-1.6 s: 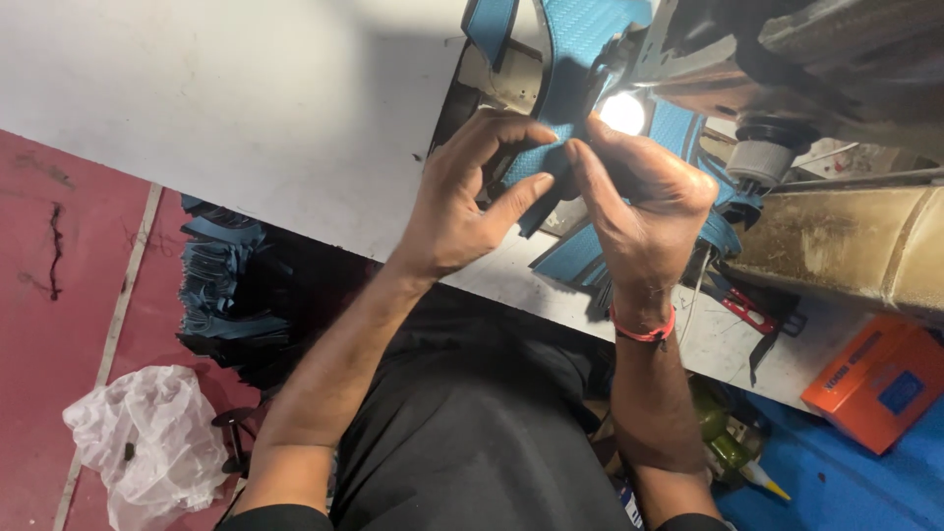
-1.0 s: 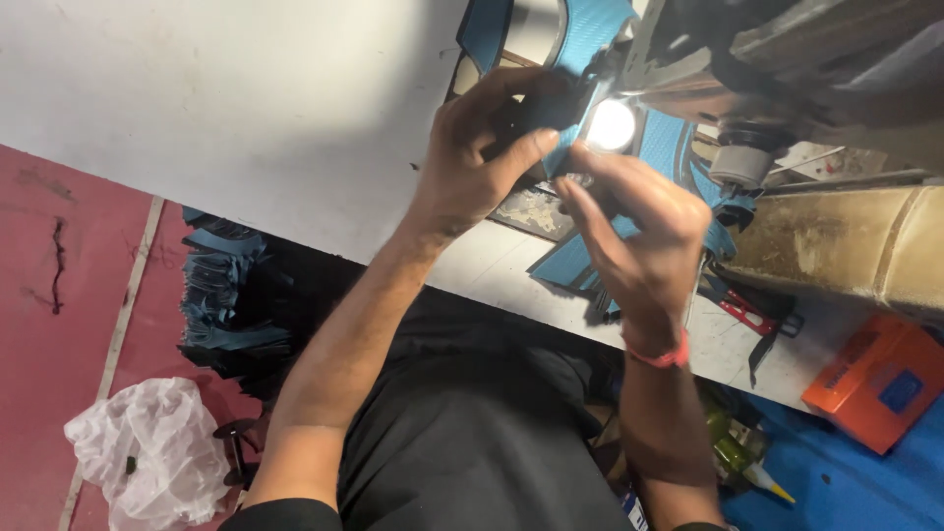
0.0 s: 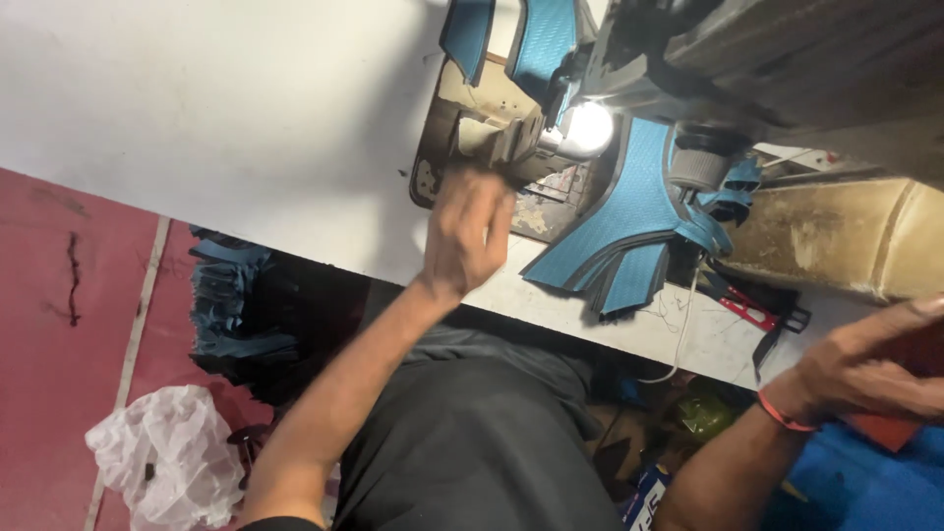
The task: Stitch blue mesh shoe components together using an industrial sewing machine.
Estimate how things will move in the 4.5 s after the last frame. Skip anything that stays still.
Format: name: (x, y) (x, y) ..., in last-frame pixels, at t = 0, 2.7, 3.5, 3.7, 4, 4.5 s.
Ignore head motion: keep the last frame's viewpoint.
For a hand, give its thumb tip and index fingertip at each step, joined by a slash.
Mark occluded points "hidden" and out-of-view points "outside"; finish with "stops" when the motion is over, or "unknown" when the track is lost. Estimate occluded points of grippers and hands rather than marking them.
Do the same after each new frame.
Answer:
blue mesh shoe upper piece: (637, 207) (686, 214) (671, 264) (578, 246) (553, 207) (533, 221)
left hand: (504, 203)/(505, 192) (647, 255)/(644, 191) (572, 322)/(635, 287) (570, 252)/(576, 202) (563, 170)/(560, 115) (558, 158)/(558, 99)
right hand: (920, 314)/outside (943, 363)/(930, 359) (706, 255)/(715, 232) (598, 243)/(594, 233) (576, 198)/(574, 188) outside/(932, 416)

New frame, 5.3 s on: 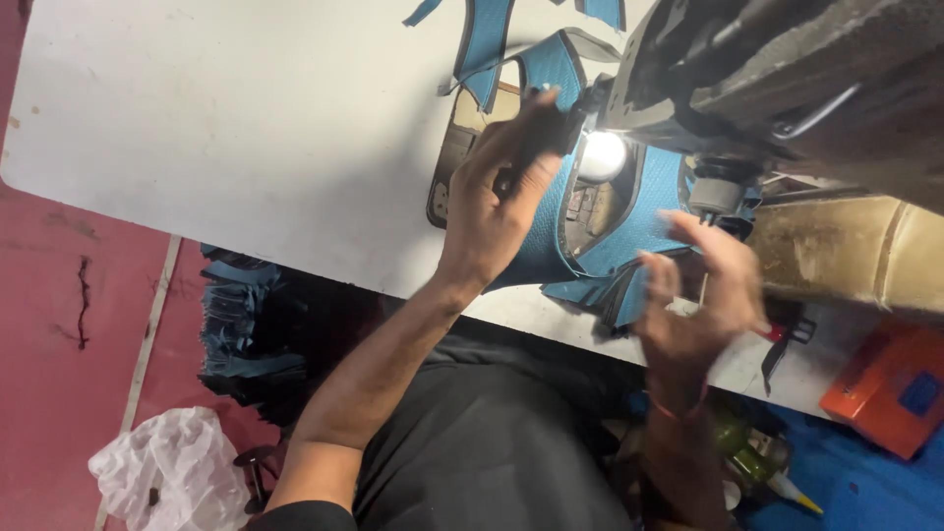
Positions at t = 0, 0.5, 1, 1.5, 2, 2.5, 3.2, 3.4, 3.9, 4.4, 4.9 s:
blue mesh shoe upper piece: (540, 236) (557, 201) (560, 187) (551, 205) (535, 207) (524, 187) (529, 112) (531, 104) (512, 122) (490, 138) (522, 129)
left hand: (554, 158)/(549, 101) outside (553, 198)/(544, 137) (543, 237)/(518, 164) (551, 261)/(511, 165) (540, 223)/(531, 183) (551, 156)/(550, 117) (545, 139)/(553, 108) (534, 145)/(513, 115) (547, 178)/(529, 157) (558, 156)/(552, 122)
right hand: (655, 242)/(680, 224) (569, 202)/(606, 172) (571, 198)/(598, 149) (569, 193)/(587, 160) (568, 193)/(578, 167) (562, 194)/(572, 167) (550, 213)/(558, 177) (553, 207)/(557, 172) (577, 203)/(568, 172) outside/(929, 413) (868, 317)/outside

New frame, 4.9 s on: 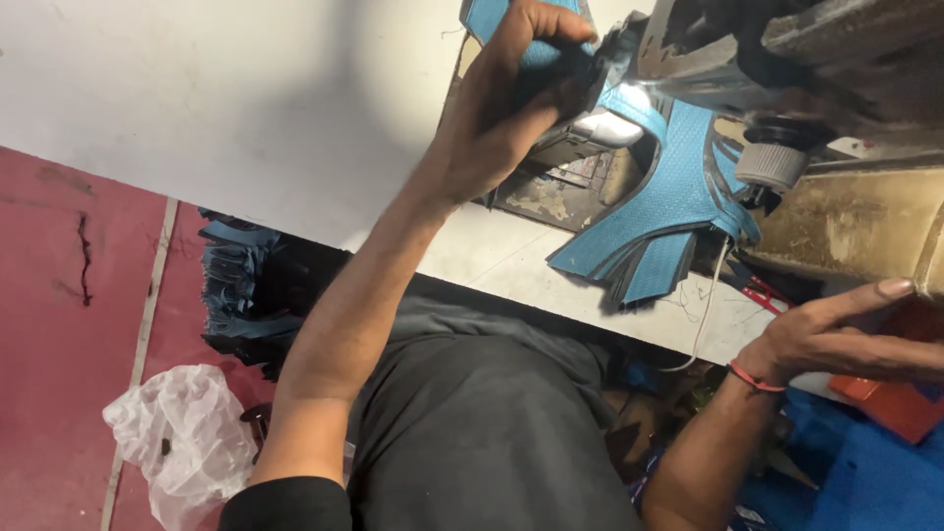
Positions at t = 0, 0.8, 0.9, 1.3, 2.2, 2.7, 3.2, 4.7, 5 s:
blue mesh shoe upper piece: (538, 59) (555, 61) (557, 60) (541, 82) (582, 44) (594, 39) (588, 8) (618, 7) (603, 13)
left hand: (576, 93)/(573, 50) (584, 98)/(587, 51) (585, 90)/(592, 45) (565, 139)/(562, 93) (557, 160)/(558, 104) (546, 139)/(557, 69) (559, 102)/(583, 33) (617, 68)/(629, 11) (604, 29)/outside
right hand: (894, 290)/outside (768, 218)/(788, 182) (654, 177)/(675, 146) (589, 134)/(596, 109) (585, 137)/(605, 103) (581, 137)/(593, 109) (576, 155)/(585, 116) unknown

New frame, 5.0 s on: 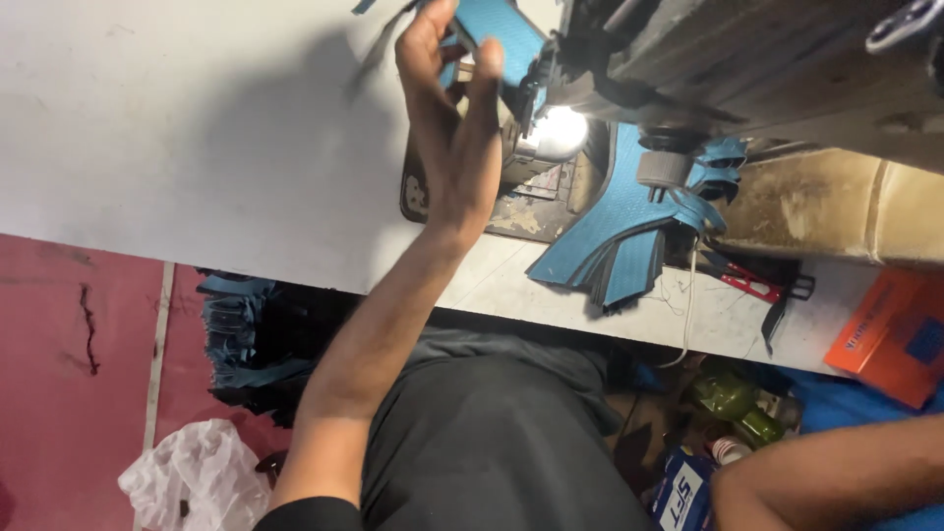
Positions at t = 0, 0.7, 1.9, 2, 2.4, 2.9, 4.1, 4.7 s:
blue mesh shoe upper piece: (499, 37) (483, 222) (494, 152) (494, 150) (488, 121) (484, 84) (510, 32) (506, 40)
left hand: (501, 52)/(478, 13) (484, 175)/(482, 116) (482, 166)/(474, 109) (484, 166)/(472, 109) (482, 150)/(453, 87) (481, 178)/(464, 144) (496, 98)/(486, 65) (566, 216)/(557, 205)

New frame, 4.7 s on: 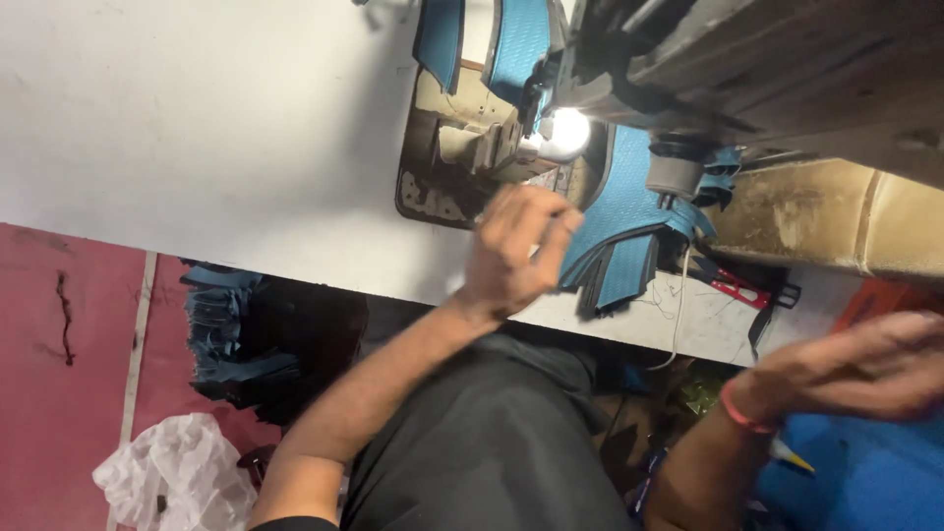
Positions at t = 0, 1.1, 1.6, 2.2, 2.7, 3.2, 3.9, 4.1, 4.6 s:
blue mesh shoe upper piece: (622, 204) (540, 240) (505, 242) (508, 240) (510, 222) (505, 194) (482, 197) (480, 194) (463, 185)
left hand: (572, 218)/(563, 207) (535, 277)/(513, 173) (507, 182)/(499, 137) (513, 156)/(506, 113) (514, 93)/(492, 32) unknown
right hand: (906, 322)/(943, 326) (574, 237)/(572, 233) (559, 219)/(565, 192) (872, 306)/(940, 330) (567, 212)/(602, 164) (524, 188)/(553, 142) (512, 174)/(522, 140) (510, 176)/(518, 147) (507, 175)/(512, 144)

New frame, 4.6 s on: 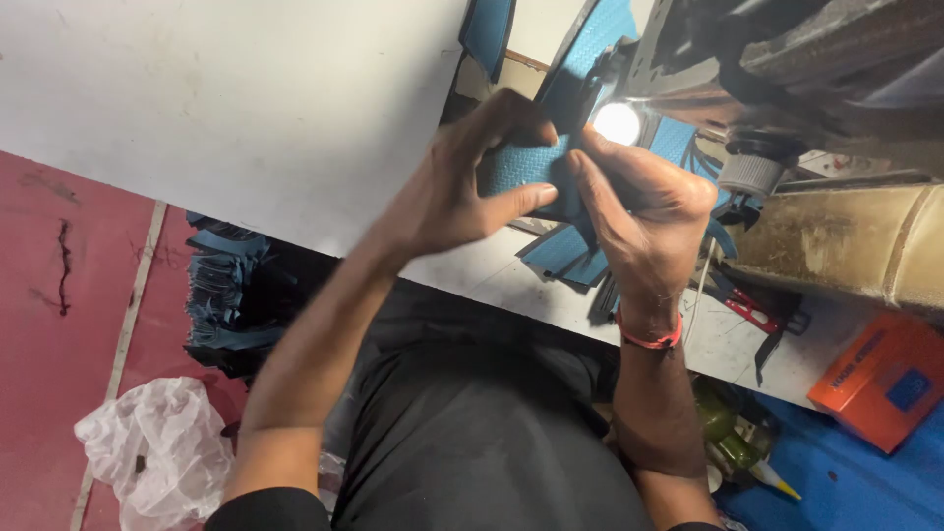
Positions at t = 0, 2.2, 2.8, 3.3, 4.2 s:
blue mesh shoe upper piece: (534, 162) (486, 90) (541, 90) (540, 94) (540, 104)
left hand: (551, 200)/(545, 133) (550, 140)/(539, 119) (550, 137)/(571, 89) (562, 135)/(573, 90) (554, 173)/(545, 122)
right hand: (579, 157)/(591, 125) (940, 371)/(919, 372) (881, 314)/outside (909, 356)/outside (579, 155)/(589, 123)

